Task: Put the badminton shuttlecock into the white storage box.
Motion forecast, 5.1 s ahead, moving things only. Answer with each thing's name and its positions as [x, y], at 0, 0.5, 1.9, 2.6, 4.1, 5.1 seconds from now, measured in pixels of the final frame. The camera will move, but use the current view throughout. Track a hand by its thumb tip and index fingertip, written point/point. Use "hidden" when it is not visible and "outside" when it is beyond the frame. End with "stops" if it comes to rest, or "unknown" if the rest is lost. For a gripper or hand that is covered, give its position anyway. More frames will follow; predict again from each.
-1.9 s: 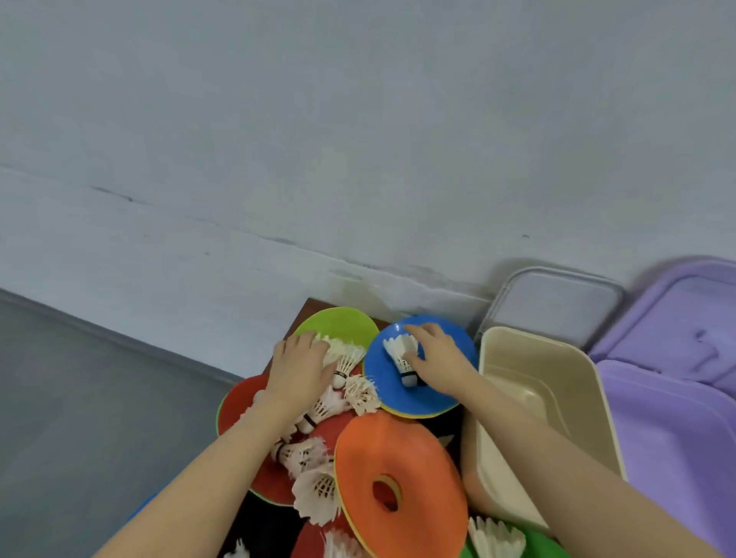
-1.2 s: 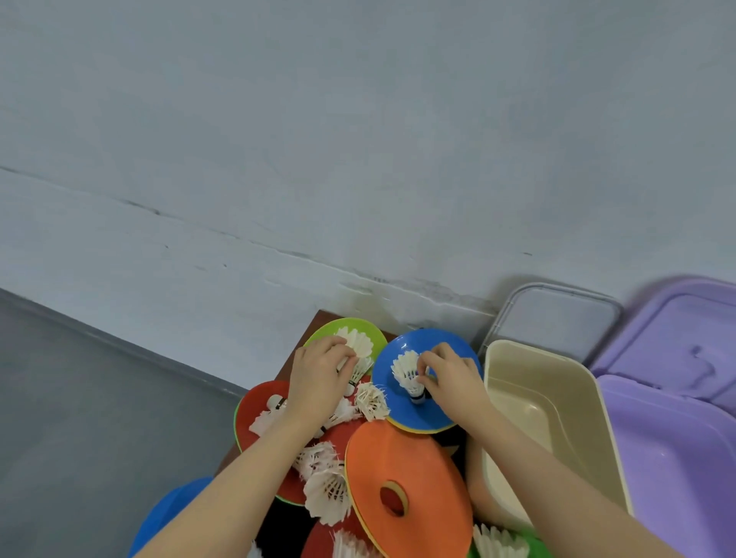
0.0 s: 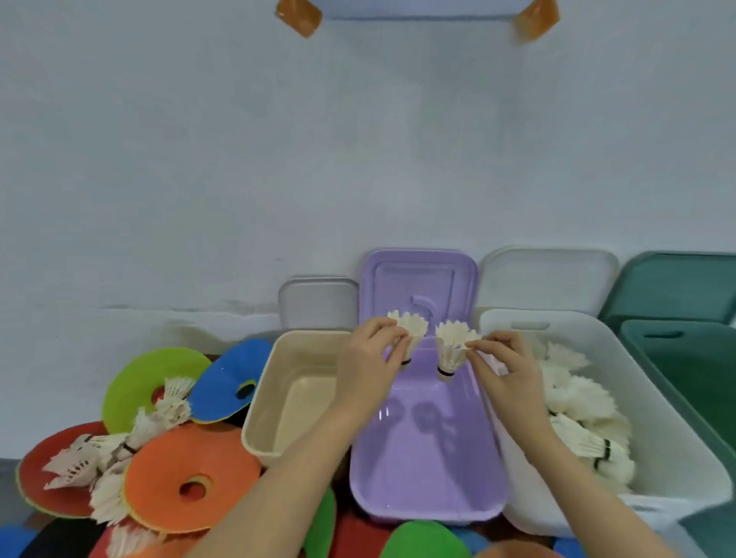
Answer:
white feather shuttlecock: [452, 346] [603, 328] hidden hidden hidden hidden
white feather shuttlecock: [408, 331] [538, 323] hidden hidden hidden hidden
white feather shuttlecock: [174, 411] [174, 411] [174, 411] [172, 411] [350, 367] hidden
white feather shuttlecock: [71, 466] [71, 466] [71, 466] [92, 452] [287, 343] hidden
left hand: [404, 335]/[405, 338] [532, 332]/[530, 331] [234, 399]/[237, 383] [94, 455]/[90, 424] [284, 352]/[288, 351] [582, 469]/[554, 475]
right hand: [470, 356]/[468, 348] [615, 340]/[609, 336] [305, 401]/[304, 387] [175, 417]/[177, 404] [364, 366]/[362, 369] [601, 457]/[586, 445]

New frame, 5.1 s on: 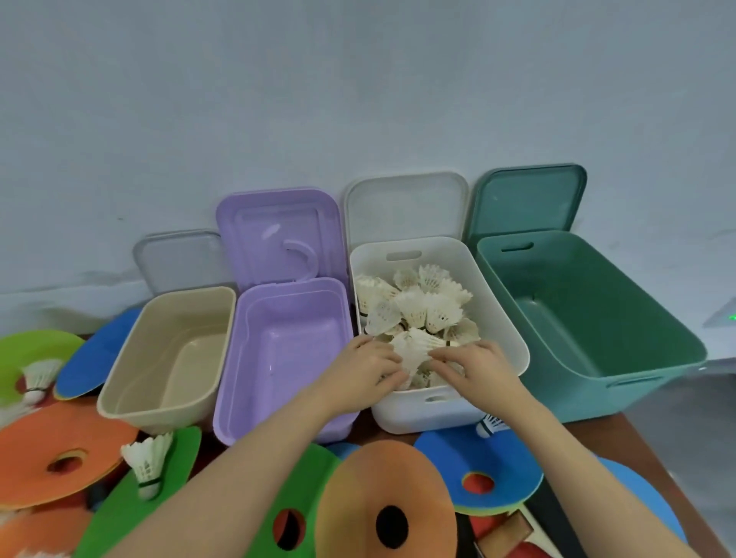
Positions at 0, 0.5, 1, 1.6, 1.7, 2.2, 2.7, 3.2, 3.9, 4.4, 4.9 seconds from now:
white feather shuttlecock: [147, 463] [147, 463] [147, 463] [108, 459] [93, 463] [72, 445] [125, 378] [354, 301] [444, 335] hidden hidden
white feather shuttlecock: outside outside outside outside outside outside [49, 382] [306, 307] [393, 340] hidden hidden
left hand: [406, 371]/[396, 381] [307, 369]/[313, 364] [55, 433]/[91, 411] outside outside outside [0, 368]/[23, 362] [287, 282]/[296, 282] [377, 315]/[394, 310] [387, 370]/[387, 351] [193, 401]/[209, 384]
right hand: [429, 358]/[425, 351] [359, 353]/[356, 354] [121, 428]/[135, 425] [100, 472]/[90, 480] [84, 465]/[77, 471] [60, 458]/[48, 463] [116, 390]/[109, 390] [364, 307]/[361, 305] [457, 326]/[449, 325] [426, 356]/[423, 345] [256, 373]/[262, 362]

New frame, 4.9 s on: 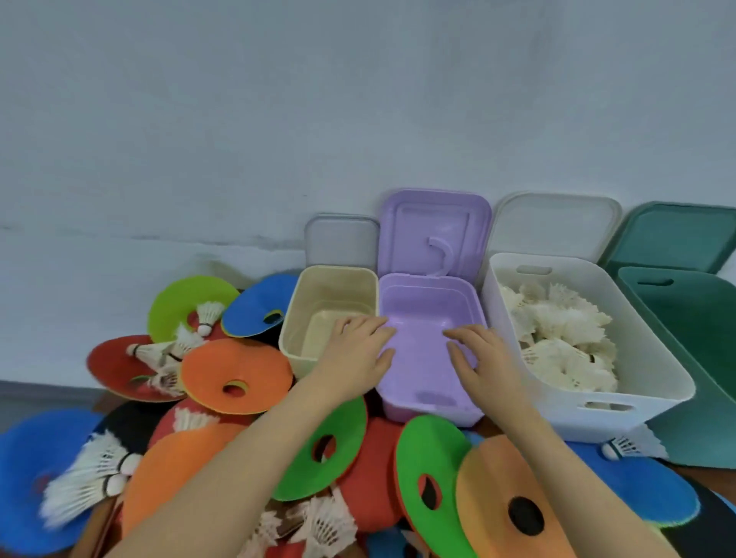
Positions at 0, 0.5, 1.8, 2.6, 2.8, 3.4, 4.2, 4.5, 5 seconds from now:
white feather shuttlecock: [263, 532] [263, 532] [261, 437] [555, 358] [604, 344] hidden hidden hidden hidden
pair of white shuttlecocks: [90, 477] [90, 477] [96, 441] [488, 335] [565, 329] hidden hidden hidden hidden
left hand: [390, 355]/[387, 346] [168, 408]/[188, 391] [107, 441]/[101, 417] [490, 339]/[477, 317] [575, 333]/[552, 315] [564, 365]/[552, 334] [462, 383]/[439, 353] [328, 437]/[322, 405] [251, 522]/[244, 501]
right hand: [450, 342]/[442, 335] [224, 435]/[235, 420] [242, 414]/[232, 420] [588, 344]/[583, 343] [654, 339]/[643, 335] [621, 368]/[615, 346] [531, 390]/[508, 371] [409, 442]/[403, 425] [319, 550]/[323, 537]

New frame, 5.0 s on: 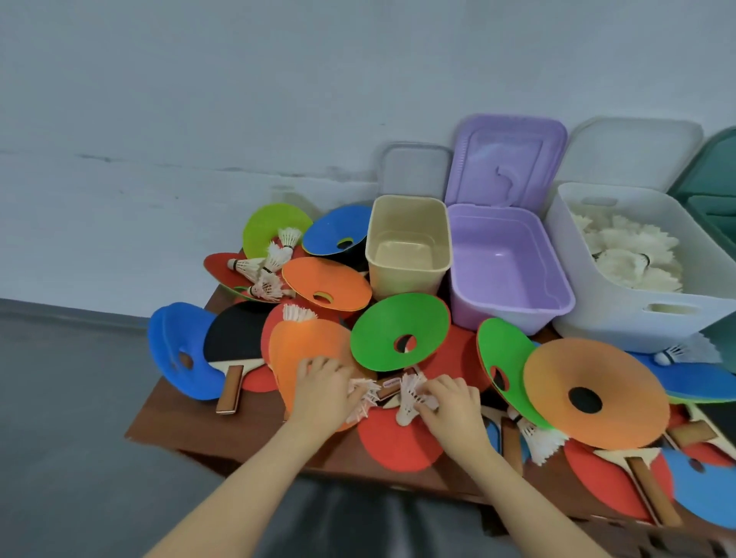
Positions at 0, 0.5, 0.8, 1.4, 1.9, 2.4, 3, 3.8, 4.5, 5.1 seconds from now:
white feather shuttlecock: [361, 397] [370, 373] [433, 325] [641, 234] hidden hidden hidden hidden hidden hidden
white shuttlecock: [413, 396] [422, 383] [476, 338] [697, 253] hidden hidden hidden hidden hidden hidden
white feather shuttlecock: [276, 257] [276, 257] [276, 257] [276, 257] [276, 257] [276, 257] [276, 257] [276, 257] [290, 232] [312, 234]
white feather shuttlecock: [247, 267] [247, 267] [247, 267] [247, 267] [247, 267] [247, 267] [247, 267] [247, 267] [256, 266] [261, 258]
left hand: [366, 380]/[354, 369] [362, 356]/[363, 357] [428, 299]/[429, 298] [645, 217]/[635, 220] [672, 238]/[658, 236] [650, 238]/[631, 208] [492, 242]/[473, 244] [255, 244]/[255, 234] [260, 266]/[263, 248] [250, 240]/[251, 249]
right hand: [417, 407]/[419, 399] [438, 385]/[437, 391] [496, 338]/[494, 341] [730, 252]/[726, 249] [713, 271]/[698, 271] [699, 257]/[687, 242] [559, 246]/[543, 242] [299, 236]/[297, 229] [296, 220]/[290, 209] [318, 225]/[310, 212]

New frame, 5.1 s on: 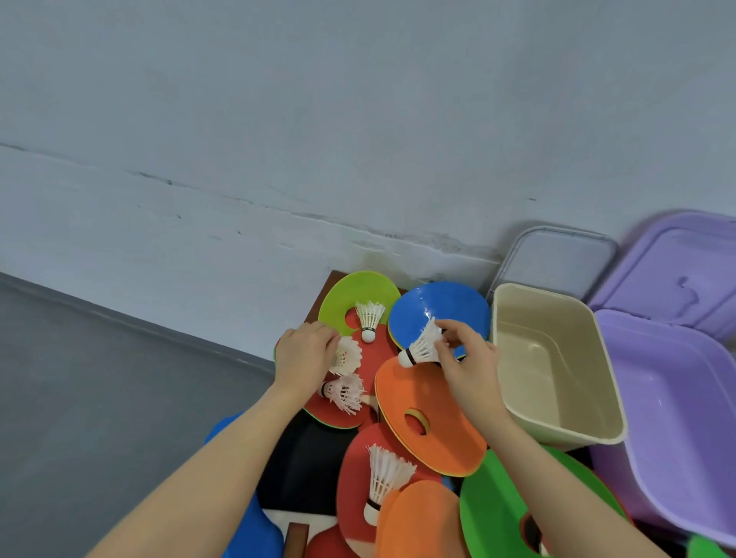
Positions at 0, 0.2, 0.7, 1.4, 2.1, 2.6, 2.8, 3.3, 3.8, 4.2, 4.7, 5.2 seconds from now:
white feather shuttlecock: [423, 345] [456, 353] outside outside hidden hidden hidden hidden hidden hidden hidden hidden
white feather shuttlecock: [344, 356] [377, 344] [714, 366] outside hidden hidden hidden hidden hidden hidden hidden hidden
white feather shuttlecock: [369, 319] [369, 319] [369, 319] [369, 319] [369, 319] [369, 319] [369, 319] [369, 319] [370, 327] [393, 321] [417, 339] [564, 337]
white feather shuttlecock: [343, 392] [343, 392] [343, 392] [343, 392] [343, 392] [343, 392] [343, 392] [350, 369] [345, 368] [349, 368] [348, 383] [508, 339]
left hand: [335, 334]/[333, 343] [369, 324]/[366, 325] [700, 331]/[687, 331] outside outside [579, 346]/[558, 342] [463, 336]/[451, 329] [353, 353]/[351, 334] [339, 341]/[345, 330] [361, 373]/[346, 365] [347, 361]/[351, 360] [497, 315]/[491, 306]
right hand: [438, 341]/[433, 324] [475, 348]/[471, 329] outside outside outside [654, 357]/[639, 342] [543, 340]/[529, 327] [386, 320]/[388, 297] [383, 319]/[378, 317] [404, 328]/[402, 331] [430, 347]/[427, 350] [587, 358]/[584, 352]

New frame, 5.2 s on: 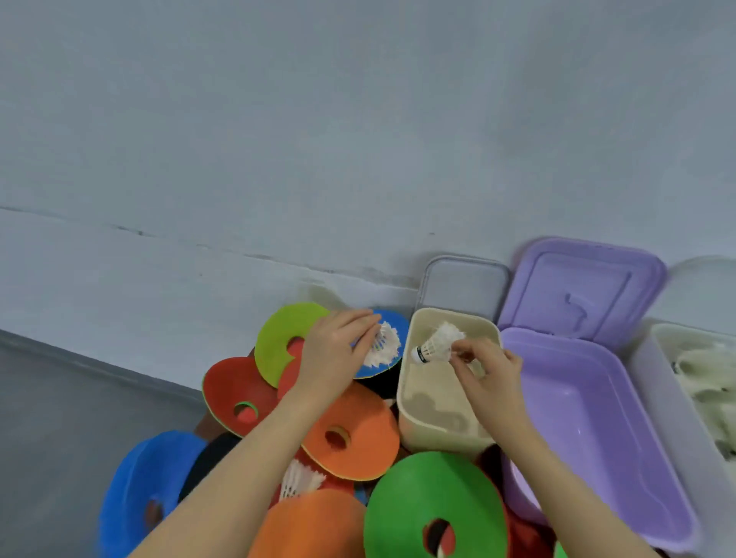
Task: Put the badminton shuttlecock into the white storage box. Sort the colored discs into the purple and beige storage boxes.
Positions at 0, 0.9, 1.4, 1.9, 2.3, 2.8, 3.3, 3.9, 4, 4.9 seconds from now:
white feather shuttlecock: [438, 343] outside hidden hidden hidden hidden hidden hidden hidden hidden
white feather shuttlecock: [381, 344] outside hidden hidden hidden hidden hidden hidden hidden hidden
left hand: [373, 325]/[376, 319] outside outside outside outside outside outside outside outside outside
right hand: [453, 359]/[448, 354] outside outside outside outside outside outside outside outside outside

